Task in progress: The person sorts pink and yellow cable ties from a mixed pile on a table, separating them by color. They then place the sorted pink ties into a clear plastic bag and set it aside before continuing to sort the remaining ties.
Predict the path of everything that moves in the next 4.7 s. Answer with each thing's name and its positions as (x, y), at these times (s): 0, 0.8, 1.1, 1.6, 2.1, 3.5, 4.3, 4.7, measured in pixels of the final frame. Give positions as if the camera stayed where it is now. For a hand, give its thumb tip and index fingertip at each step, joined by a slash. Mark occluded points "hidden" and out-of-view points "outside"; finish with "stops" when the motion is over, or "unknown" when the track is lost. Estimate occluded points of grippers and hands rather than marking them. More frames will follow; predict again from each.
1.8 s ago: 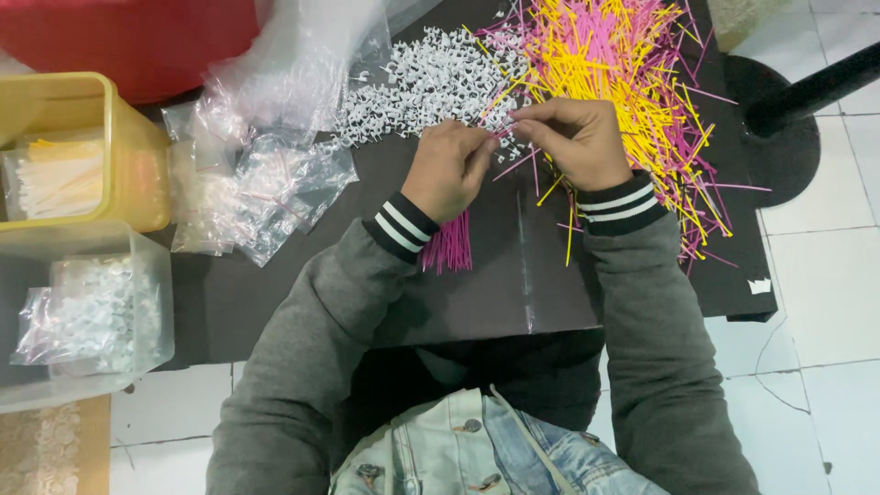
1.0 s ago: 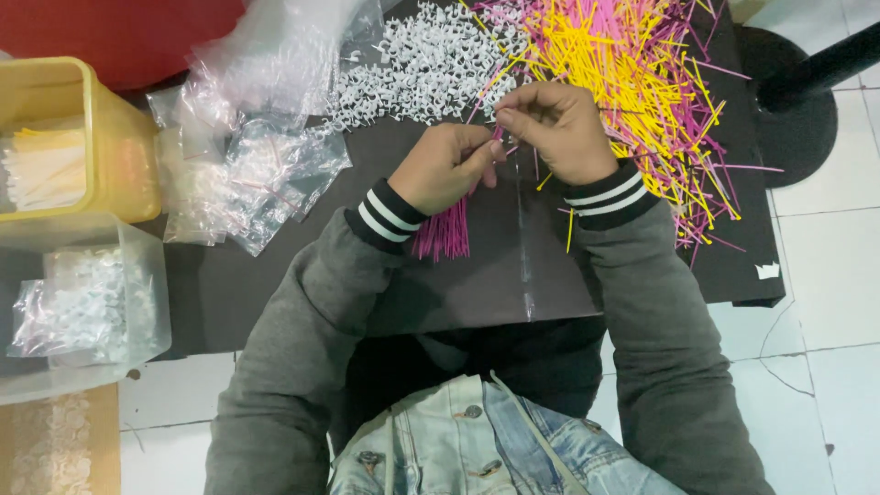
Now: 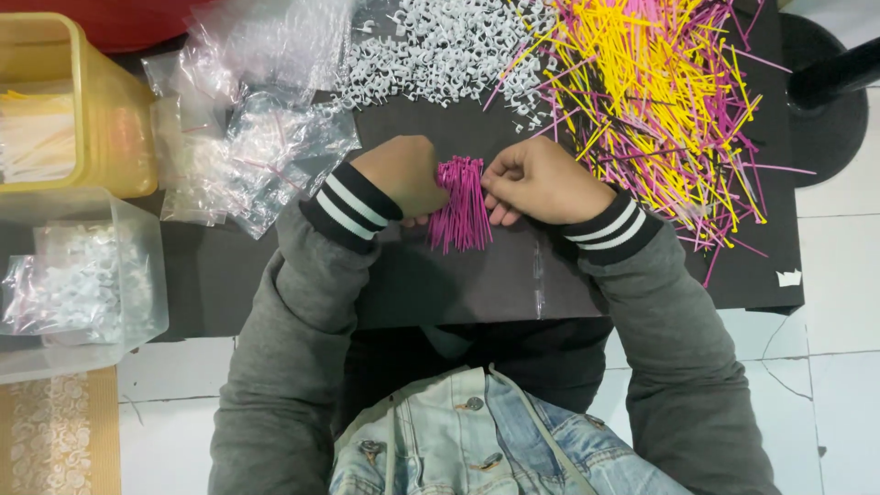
bundle of pink cable ties: (461, 203) (461, 205) (461, 205) (461, 205) (461, 205) (456, 194) (469, 194) (470, 179)
clear plastic bag: hidden hidden (315, 9) (424, 9) (493, 46) (448, 71) (442, 76) (436, 56)
left hand: (449, 194)/(428, 214) (292, 55)/(231, 21) (242, 17)/(241, 30) (404, 51)/outside (500, 127)/(473, 83) (451, 116)/(435, 131) (435, 111)/(432, 129) (444, 120)/(441, 126)
right hand: (485, 185)/(482, 196) (480, 163)/(477, 164) (480, 161)/(478, 161) (493, 130)/(517, 60) (518, 108)/(520, 79) (433, 212)/(477, 210) (475, 199)/(478, 203) (476, 157)/(477, 152)

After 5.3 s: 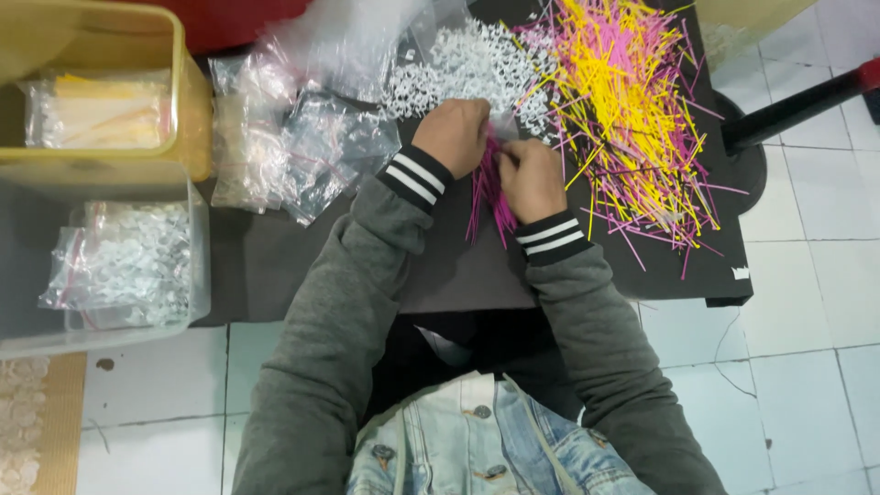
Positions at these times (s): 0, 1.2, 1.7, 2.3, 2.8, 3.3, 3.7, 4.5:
bundle of pink cable ties: (490, 188) (493, 189) (494, 178) (496, 182) (489, 172) (494, 173) (494, 163) (500, 137)
right hand: (502, 158)/(499, 151) (506, 150)/(508, 143) (505, 208)/(510, 203) (520, 205)/(521, 209) (513, 154)/(512, 161) (461, 208)/(513, 204) (504, 196)/(508, 196) (503, 141)/(509, 152)

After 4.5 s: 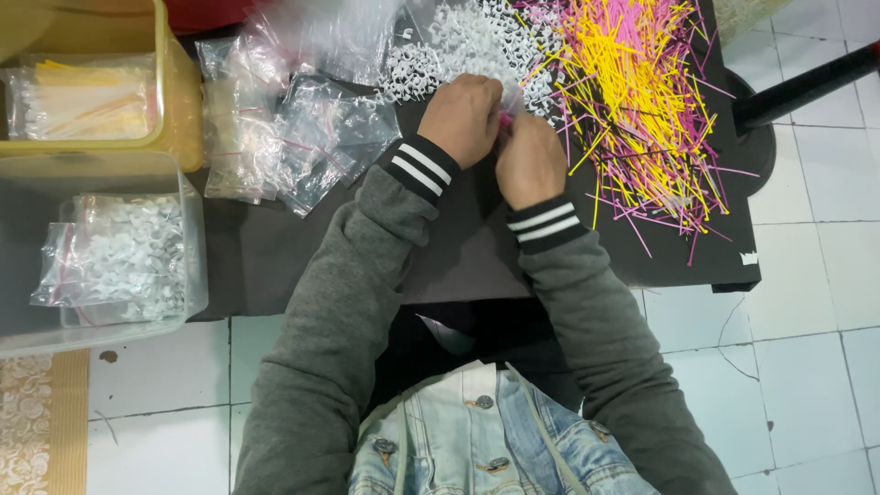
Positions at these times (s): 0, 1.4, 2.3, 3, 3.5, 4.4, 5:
bundle of pink cable ties: (505, 124) (505, 131) (506, 132) (508, 136) (509, 141) (532, 138) (515, 178)
clear plastic bag: (485, 63) (485, 63) (485, 59) (493, 67) (494, 70) (559, 86) (514, 221)
right hand: (508, 128)/(514, 139) (498, 162)/(504, 164) (523, 132)/(521, 124) (520, 153)/(521, 143) (524, 141)/(549, 117) (620, 38)/(600, 47) (542, 260)/(538, 240)

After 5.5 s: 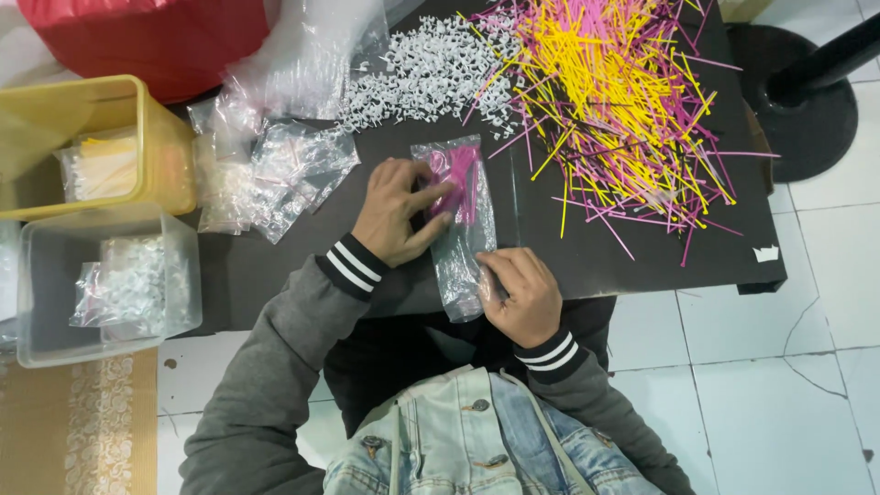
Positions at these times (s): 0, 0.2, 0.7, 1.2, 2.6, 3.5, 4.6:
bundle of pink cable ties: (454, 183) (457, 187) (455, 187) (452, 172) (458, 230) (468, 228) (130, 148)
clear plastic bag: (459, 227) (461, 229) (462, 230) (461, 204) (455, 231) (468, 220) (127, 146)
left hand: (449, 217)/(450, 185) (447, 215)/(444, 188) (428, 222)/(437, 179) (459, 247)/(470, 231) (435, 265)/(424, 224) (435, 243)/(380, 183) (76, 150)/(57, 136)
right hand: (484, 268)/(478, 257) (484, 267)/(478, 258) (489, 271)/(481, 256) (491, 258)/(498, 221) (487, 250)/(485, 231) (485, 243)/(466, 230) (130, 173)/(100, 140)

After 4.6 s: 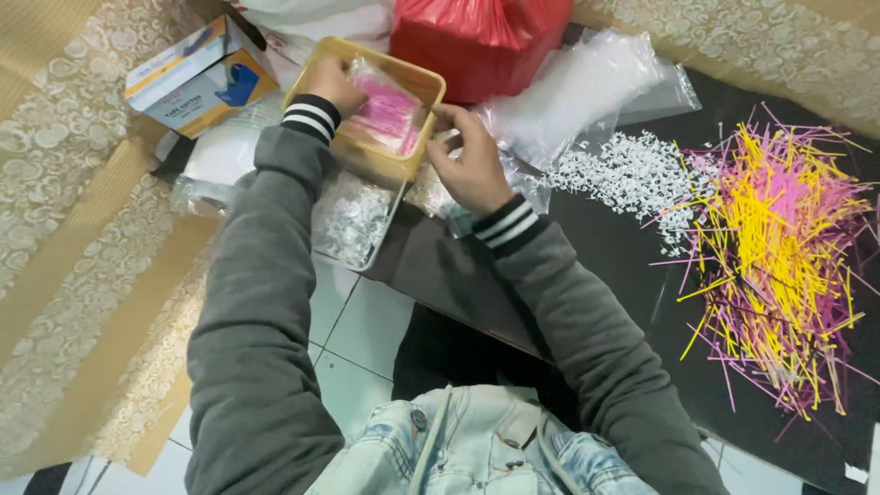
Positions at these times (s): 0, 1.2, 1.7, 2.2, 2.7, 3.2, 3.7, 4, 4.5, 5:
clear plastic bag: (384, 106) (402, 113) stops
pair of yellow cable ties: hidden (717, 285) (692, 282) (693, 277) (677, 271) (705, 292) (707, 301) (698, 303) (632, 263) (611, 270)
left hand: (359, 94)/(352, 78) (663, 274)/(657, 263) (671, 259)/(674, 254) (693, 273)/(690, 286) (683, 263)/(676, 273) (699, 279)/(701, 276) (692, 305)/(697, 312) (693, 306)/(696, 312) (626, 272)/(615, 276) (618, 258)/(600, 260)
right hand: (432, 144)/(430, 113) (715, 317)/(725, 309) (719, 255)/(720, 258) (694, 296)/(692, 296) (695, 281)/(702, 291) (708, 304)/(710, 300) (733, 293)/(731, 281) (717, 291)/(712, 285) (701, 311)/(714, 316) (725, 310)/(727, 314)

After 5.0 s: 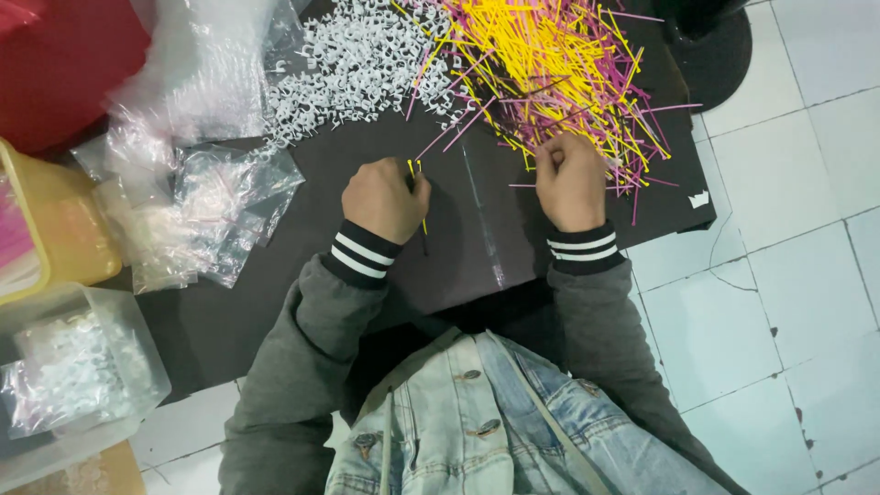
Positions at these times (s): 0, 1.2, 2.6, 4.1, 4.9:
pair of yellow cable ties: (418, 193) (416, 196) (421, 197) (402, 181) (402, 181)
black cable tie: (424, 227) (420, 226) (442, 236) hidden hidden
left hand: (413, 179)/(401, 192) (392, 172)/(382, 178) (415, 178)/(406, 180) (528, 151)/(524, 151) (538, 137)/(540, 139)
right hand: (540, 150)/(545, 152) (510, 164)/(518, 161) (466, 257)/(466, 254) (556, 160)/(563, 159) (548, 162)/(546, 149)

